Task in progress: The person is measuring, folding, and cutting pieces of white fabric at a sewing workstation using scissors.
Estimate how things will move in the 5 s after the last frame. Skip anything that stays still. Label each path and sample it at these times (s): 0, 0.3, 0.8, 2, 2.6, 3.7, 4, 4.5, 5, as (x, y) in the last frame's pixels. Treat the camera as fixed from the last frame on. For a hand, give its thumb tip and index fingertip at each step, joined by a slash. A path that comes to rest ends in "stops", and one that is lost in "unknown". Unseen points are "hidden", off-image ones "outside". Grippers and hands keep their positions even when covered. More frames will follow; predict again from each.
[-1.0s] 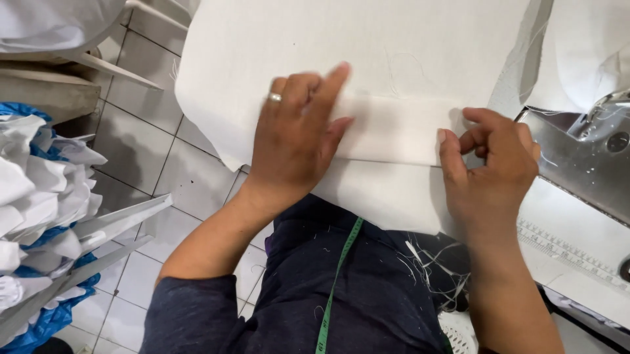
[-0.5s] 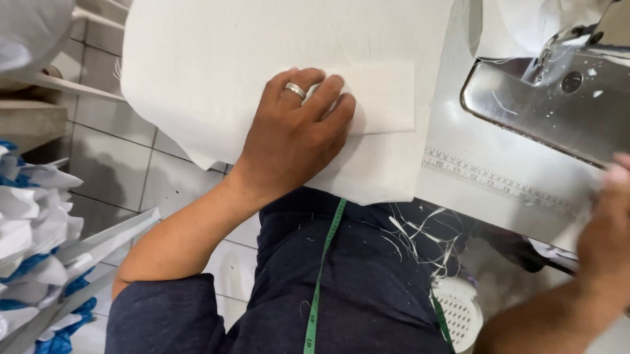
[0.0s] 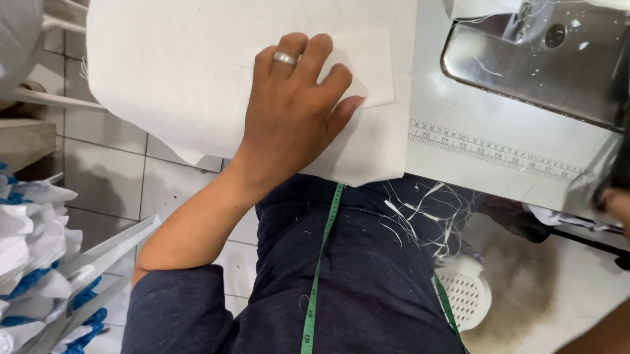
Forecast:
black tailor's scissors: (616, 167) (436, 230) (393, 182) (590, 156) (627, 144) stops
small folded white fabric piece: (349, 67) (341, 63) (341, 62) (321, 74) (347, 76) (347, 99) (406, 103) (481, 96) (472, 70)
large white fabric panel: (231, 59) (231, 59) (234, 74) (240, 55) (258, 21) (228, 30) (280, 40) (352, 57) (348, 2)
left hand: (356, 95)/(333, 81) (352, 96)/(356, 60) (360, 92)/(362, 53) (282, 99)/(243, 87) (289, 20)/(271, 36) (363, 62)/(381, 25) (428, 127)/(444, 66) (492, 110)/(517, 39) (491, 93)/(520, 16)
right hand: (591, 205)/(594, 190) (472, 298)/(434, 276) (400, 251)/(381, 244) (558, 189)/(579, 194) (402, 103)/(457, 58) (381, 118)/(396, 110) (435, 147)/(447, 137) (508, 87)/(522, 58) (492, 87)/(522, 45)

